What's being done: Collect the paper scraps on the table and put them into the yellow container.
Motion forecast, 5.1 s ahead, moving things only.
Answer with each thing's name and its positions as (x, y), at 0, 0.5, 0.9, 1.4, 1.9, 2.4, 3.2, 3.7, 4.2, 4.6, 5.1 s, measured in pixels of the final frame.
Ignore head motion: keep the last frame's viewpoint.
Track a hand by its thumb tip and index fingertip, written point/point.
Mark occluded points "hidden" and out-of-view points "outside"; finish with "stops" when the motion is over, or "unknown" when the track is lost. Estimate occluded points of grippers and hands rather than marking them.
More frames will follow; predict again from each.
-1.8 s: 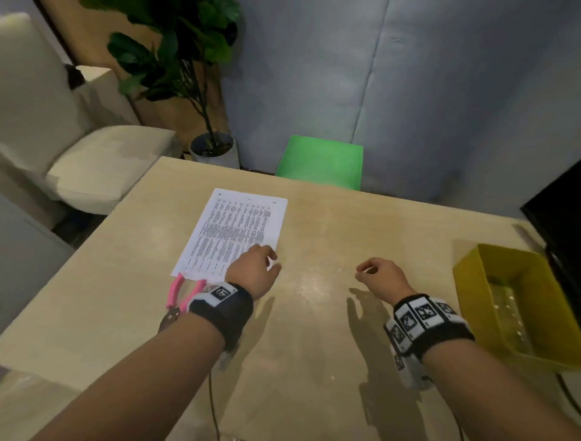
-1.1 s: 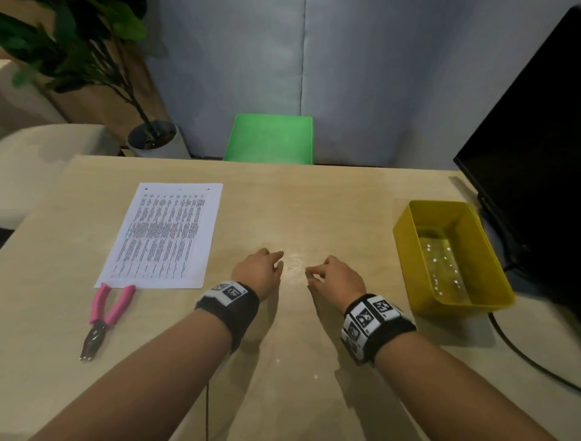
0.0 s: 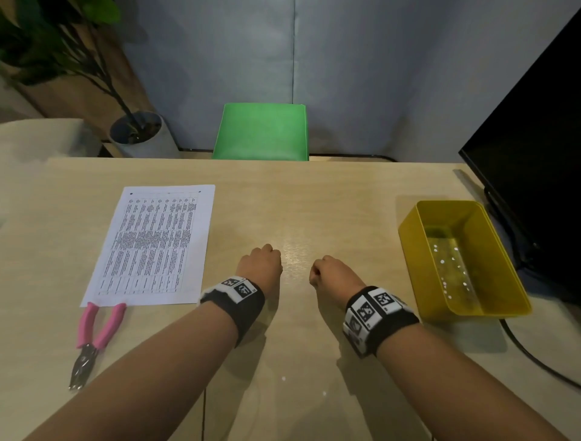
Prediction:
left hand: (278, 267)/(275, 261) (363, 230)/(358, 230) (468, 244)/(461, 246) (459, 257)/(458, 258) (415, 238)/(415, 237) (321, 280)/(327, 274) (291, 324)/(299, 318) (291, 376)/(292, 360) (291, 356)/(283, 353) (306, 317)/(308, 319) (325, 281)/(327, 284)
right hand: (324, 280)/(315, 285) (381, 234)/(378, 237) (478, 253)/(479, 258) (482, 270)/(471, 266) (445, 245)/(433, 243) (353, 301)/(345, 295) (348, 318)/(343, 316) (350, 314)/(344, 317) (347, 309)/(343, 313) (353, 309)/(347, 312) (343, 318)/(341, 312)

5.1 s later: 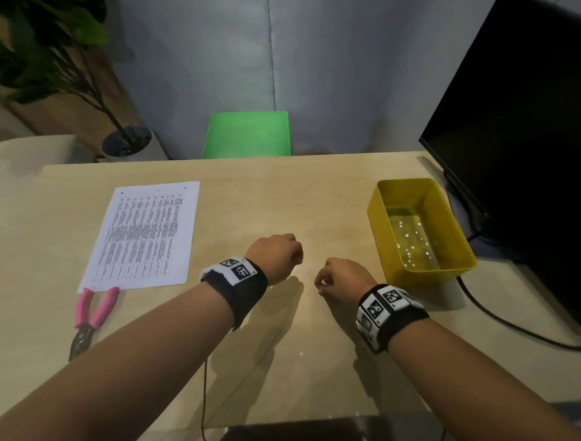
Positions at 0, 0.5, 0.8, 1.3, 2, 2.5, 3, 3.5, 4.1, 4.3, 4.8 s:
left hand: (297, 253)/(300, 257) (295, 257)/(298, 261) (302, 244)/(304, 249) (368, 212)/(370, 215) (388, 216)/(390, 212) (289, 255)/(296, 253) (298, 294)/(300, 289) (308, 355)/(302, 326) (307, 317)/(304, 302) (302, 300)/(298, 289) (300, 293)/(304, 293)
right hand: (317, 288)/(315, 284) (318, 278)/(315, 282) (326, 272)/(321, 273) (393, 216)/(388, 221) (408, 218)/(400, 216) (346, 270)/(334, 269) (330, 277)/(335, 273) (331, 275)/(330, 280) (330, 282)/(329, 281) (338, 274)/(330, 274) (328, 277)/(326, 278)

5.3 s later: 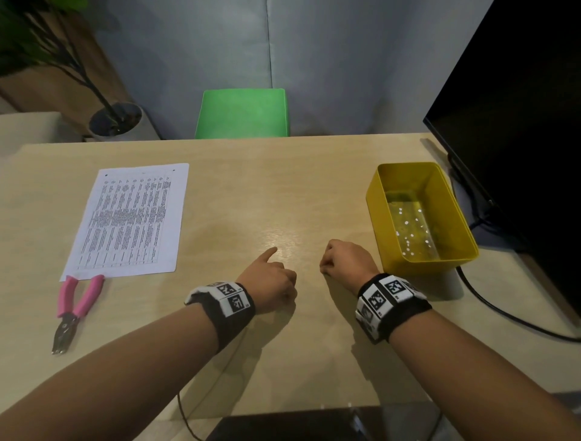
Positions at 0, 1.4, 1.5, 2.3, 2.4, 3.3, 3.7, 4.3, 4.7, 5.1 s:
left hand: (292, 293)/(293, 297) (285, 255)/(287, 259) (284, 253)/(286, 256) (289, 244)/(293, 246) (291, 244)/(294, 247) (363, 204)/(364, 208) (423, 217)/(423, 219) (421, 216)/(418, 213) (419, 226)/(426, 213) (380, 270)/(393, 263)
right hand: (320, 265)/(322, 262) (330, 262)/(326, 266) (332, 257)/(329, 259) (322, 261)/(323, 259) (321, 262)/(323, 258) (400, 203)/(397, 211) (428, 229)/(426, 226) (430, 229)/(419, 223) (436, 227)/(429, 224) (436, 307)/(429, 300)

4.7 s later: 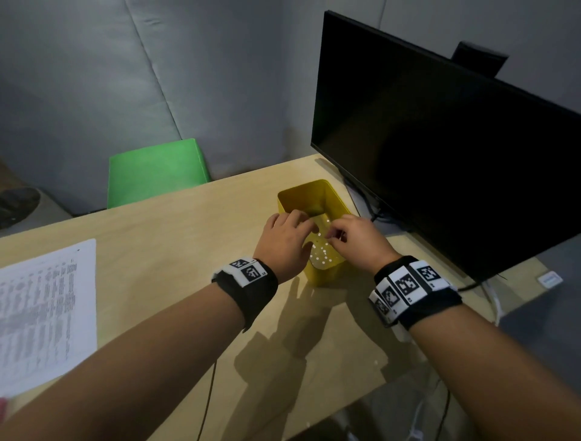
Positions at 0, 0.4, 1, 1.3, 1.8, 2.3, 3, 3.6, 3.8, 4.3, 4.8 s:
left hand: (315, 238)/(319, 226) (295, 286)/(303, 278) (288, 300)/(297, 299) (287, 295)/(299, 294) (300, 305)/(308, 300) (313, 408)/(312, 382) (311, 423)/(311, 412) (323, 347)/(321, 342) (323, 318)/(320, 315) (325, 280)/(320, 280) (323, 267)/(319, 266)
right hand: (330, 235)/(325, 234) (353, 302)/(348, 298) (376, 363)/(368, 359) (376, 380)/(367, 366) (376, 372)/(376, 371) (364, 345)/(366, 347) (363, 361)/(365, 361) (365, 347)/(359, 340) (368, 342)/(362, 335) (366, 330)/(364, 329) (369, 341)/(359, 327)

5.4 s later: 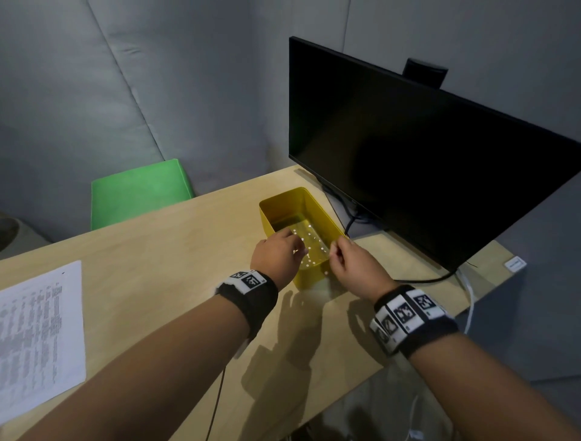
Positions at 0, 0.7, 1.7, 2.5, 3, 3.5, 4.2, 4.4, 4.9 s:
left hand: (306, 245)/(302, 247) (300, 235)/(302, 232) (268, 343)/(271, 338) (277, 407)/(269, 375) (246, 337)/(248, 336) (247, 329)/(247, 328) (250, 336)/(249, 334) (250, 337)/(250, 339) (250, 325)/(245, 324)
right hand: (330, 249)/(331, 255) (321, 236)/(317, 235) (323, 301)/(323, 294) (307, 314)/(310, 313) (285, 331)/(284, 329) (291, 316)/(290, 323) (286, 321)/(286, 323) (287, 321)/(287, 325) (300, 309)/(295, 310)

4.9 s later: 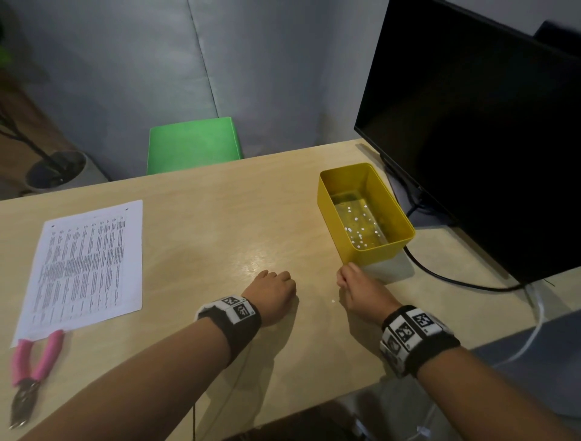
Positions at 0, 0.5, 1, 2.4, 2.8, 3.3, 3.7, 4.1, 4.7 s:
left hand: (294, 294)/(289, 291) (296, 296)/(290, 295) (295, 299)/(289, 298) (298, 300)/(291, 295) (325, 244)/(319, 243) (355, 211)/(355, 213) (348, 213)/(355, 210) (282, 253)/(289, 250) (266, 286)/(272, 282)
right hand: (347, 288)/(342, 289) (332, 298)/(331, 300) (343, 308)/(333, 302) (343, 296)/(336, 295) (356, 221)/(352, 226) (372, 217)/(369, 216) (361, 219)/(353, 215) (302, 298)/(297, 294) (293, 320)/(291, 311)

